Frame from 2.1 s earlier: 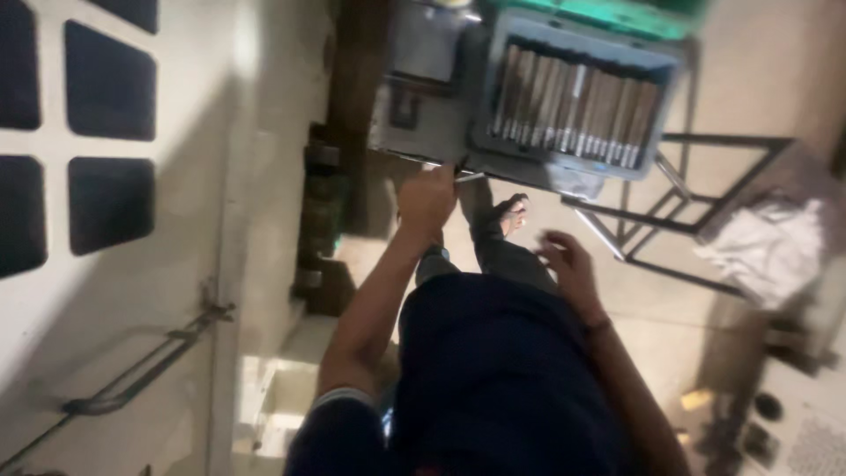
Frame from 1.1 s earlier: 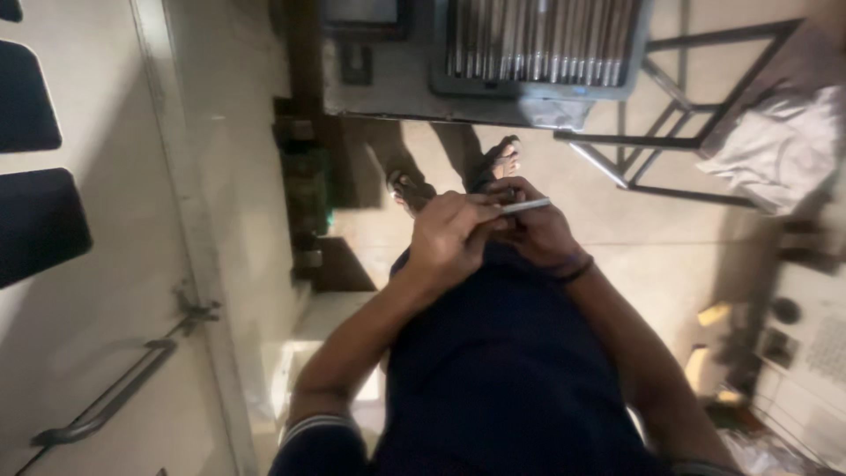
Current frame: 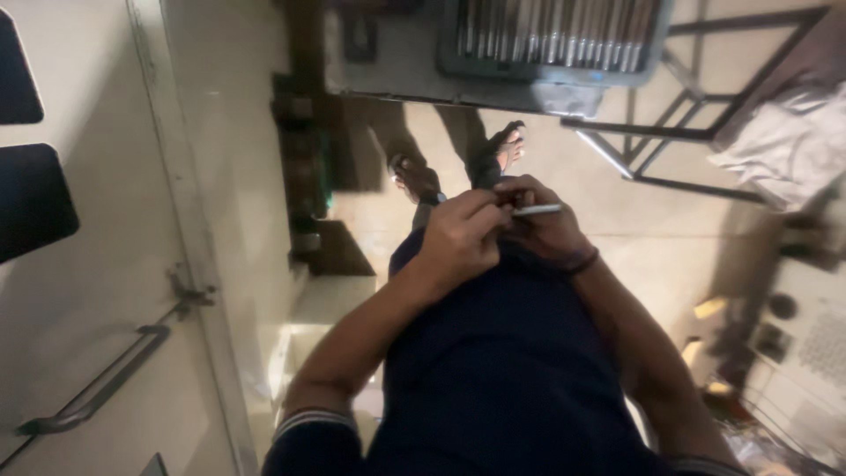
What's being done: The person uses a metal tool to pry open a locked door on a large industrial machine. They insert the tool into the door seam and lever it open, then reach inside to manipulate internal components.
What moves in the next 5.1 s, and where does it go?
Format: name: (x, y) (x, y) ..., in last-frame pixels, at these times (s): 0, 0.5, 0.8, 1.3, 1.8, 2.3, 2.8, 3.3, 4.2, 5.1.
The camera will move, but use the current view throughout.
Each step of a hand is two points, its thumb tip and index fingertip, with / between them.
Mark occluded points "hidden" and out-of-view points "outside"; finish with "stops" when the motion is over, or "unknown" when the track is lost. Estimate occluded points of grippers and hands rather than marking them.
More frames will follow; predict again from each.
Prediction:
machined steel rod: (524, 212) (519, 200) (511, 204) (507, 209) (504, 187) (516, 197) (515, 197) (513, 201) (350, 37) (502, 172)
black U-shaped snap gauge: (509, 200) (504, 188) (507, 195) (506, 199) (526, 199) (510, 185) (510, 187) (509, 189) hidden (522, 184)
left hand: (499, 214)/(506, 215) (512, 214)/(502, 193) (527, 234)/(504, 196) (515, 242)/(498, 213) (488, 205)/(492, 178) (502, 210)/(499, 196) (498, 210)/(496, 201) (495, 212)/(495, 201) (385, 59)/(355, 59) (496, 185)/(493, 166)
right hand: (506, 211)/(499, 186) (574, 170)/(499, 172) (520, 189)/(504, 180) (516, 184)/(500, 187) (538, 166)/(523, 162) (520, 170)/(501, 174) (518, 173)/(502, 175) (518, 173)/(501, 179) (551, 179)/(537, 185) (527, 165)/(508, 156)

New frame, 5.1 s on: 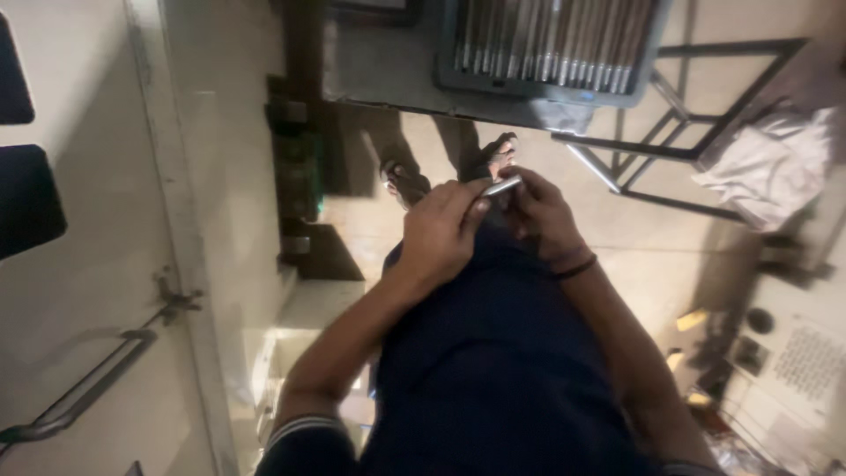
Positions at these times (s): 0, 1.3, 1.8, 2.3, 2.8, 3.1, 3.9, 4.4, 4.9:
machined steel rod: (494, 190) (430, 167) (360, 48) outside outside hidden hidden hidden hidden
machined steel rod: hidden hidden hidden hidden hidden outside (595, 77) (586, 168) (568, 186)
black U-shaped snap gauge: hidden (443, 160) (381, 64) stops
black U-shaped snap gauge: (513, 201) (509, 202) (574, 203) (626, 204) (652, 233) (649, 214) (601, 172) (566, 185) (558, 178)
left hand: (488, 203)/(486, 184) (446, 156)/(443, 157) (371, 55)/(347, 53) outside outside outside (576, 99)/(568, 84) (571, 183)/(567, 166) (548, 195)/(547, 180)
right hand: (518, 184)/(500, 174) (509, 183)/(502, 171) (594, 182)/(584, 178) (638, 183)/(627, 183) (671, 212)/(661, 209) (666, 196)/(656, 195) (617, 154)/(599, 150) (568, 169)/(560, 158) (558, 176)/(551, 168)

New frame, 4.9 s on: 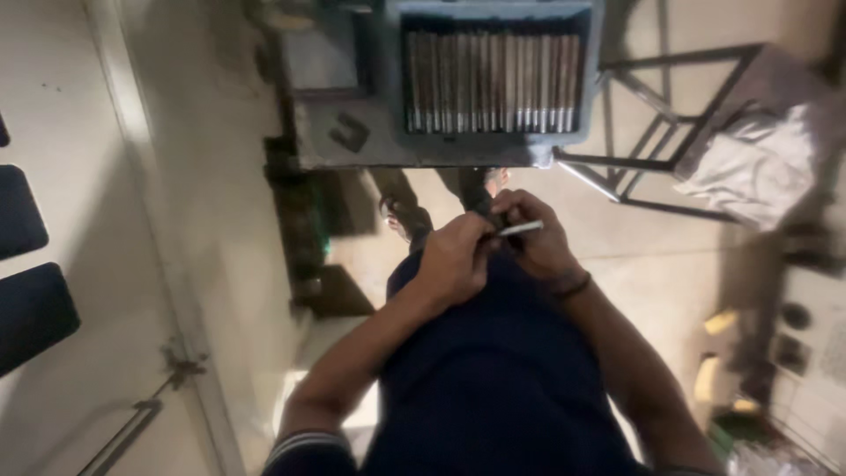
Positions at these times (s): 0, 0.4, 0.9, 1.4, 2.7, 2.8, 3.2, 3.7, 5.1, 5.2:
machined steel rod: (512, 230) (426, 187) (343, 131) (426, 200) (507, 244) (516, 243) (498, 92) outside hidden hidden
black U-shaped snap gauge: (349, 132) (349, 132) (356, 136) (447, 194) (500, 233) (509, 229) (602, 223) (649, 248) (394, 191) (367, 171)
black U-shaped snap gauge: (504, 222) (537, 218) (535, 229) hidden hidden hidden hidden hidden (430, 165) (423, 176)
left hand: (495, 239)/(491, 227) (443, 192)/(425, 191) (362, 152)/(336, 147) (446, 204)/(441, 212) (524, 269)/(499, 237) (531, 270)/(506, 244) (497, 114)/(492, 112) outside (405, 181)/(400, 175) (372, 173)/(365, 172)
right hand: (502, 222)/(498, 213) (546, 189)/(538, 188) (539, 203)/(531, 195) (474, 200)/(463, 189) (510, 219)/(494, 227) (522, 217)/(506, 225) (608, 210)/(594, 211) (661, 236)/(650, 233) (441, 162)/(443, 161) (424, 168)/(427, 167)

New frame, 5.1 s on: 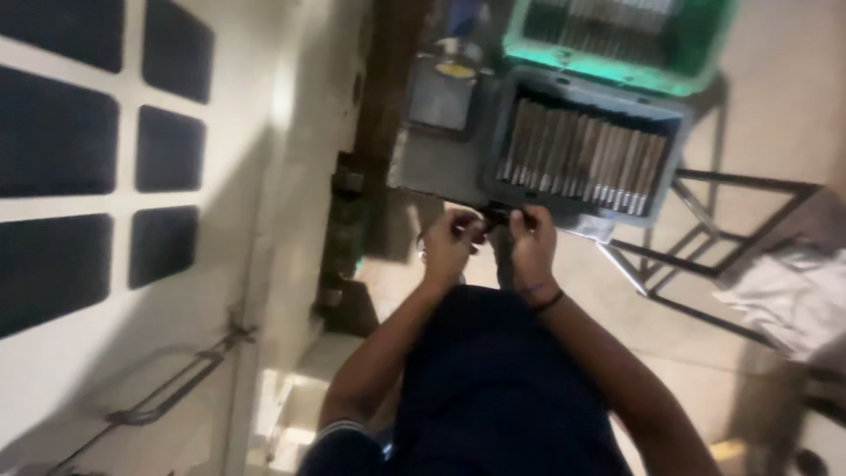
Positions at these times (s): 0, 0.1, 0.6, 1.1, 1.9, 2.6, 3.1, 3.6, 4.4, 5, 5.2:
dark steel rod: hidden hidden hidden hidden (563, 147) (345, 340) (175, 381) (194, 370) (207, 353) stops
black U-shaped snap gauge: (468, 227) (447, 205) (422, 157) (422, 157) (422, 157) hidden hidden hidden hidden hidden hidden
black U-shaped snap gauge: (501, 214) (491, 222) (456, 174) (452, 162) (452, 162) hidden hidden hidden hidden hidden hidden
left hand: (479, 221)/(475, 216) (450, 208)/(442, 205) (412, 169)/(406, 148) (404, 238)/(398, 227) (381, 335)/(371, 333) (143, 440)/(74, 447) (163, 425)/(81, 432) (148, 420)/(73, 442) (144, 436)/(66, 465) (148, 444)/(67, 472) (145, 448)/outside
right hand: (513, 214)/(514, 214) (495, 215)/(497, 215) (464, 176)/(463, 175) (474, 191)/(477, 182) (549, 136)/(565, 111) (342, 315)/(326, 315) (149, 389)/(116, 384) (166, 394)/(115, 372) (168, 375)/(121, 345) (168, 370)/(119, 346) (165, 366)/(116, 343)

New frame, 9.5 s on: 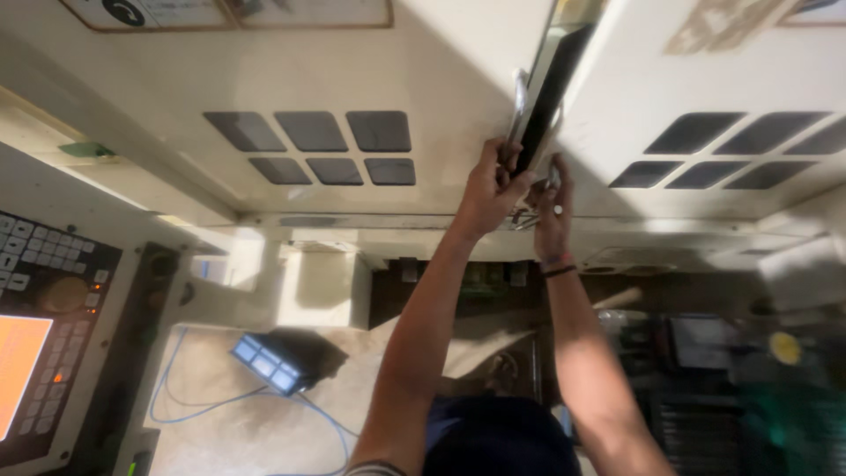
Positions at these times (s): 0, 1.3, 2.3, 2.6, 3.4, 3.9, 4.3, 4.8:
right hand: (552, 190)/(556, 158) (549, 190)/(556, 159) (546, 191)/(557, 160) (547, 192)/(557, 161) (547, 192)/(557, 160) (556, 189)/(536, 187) stops

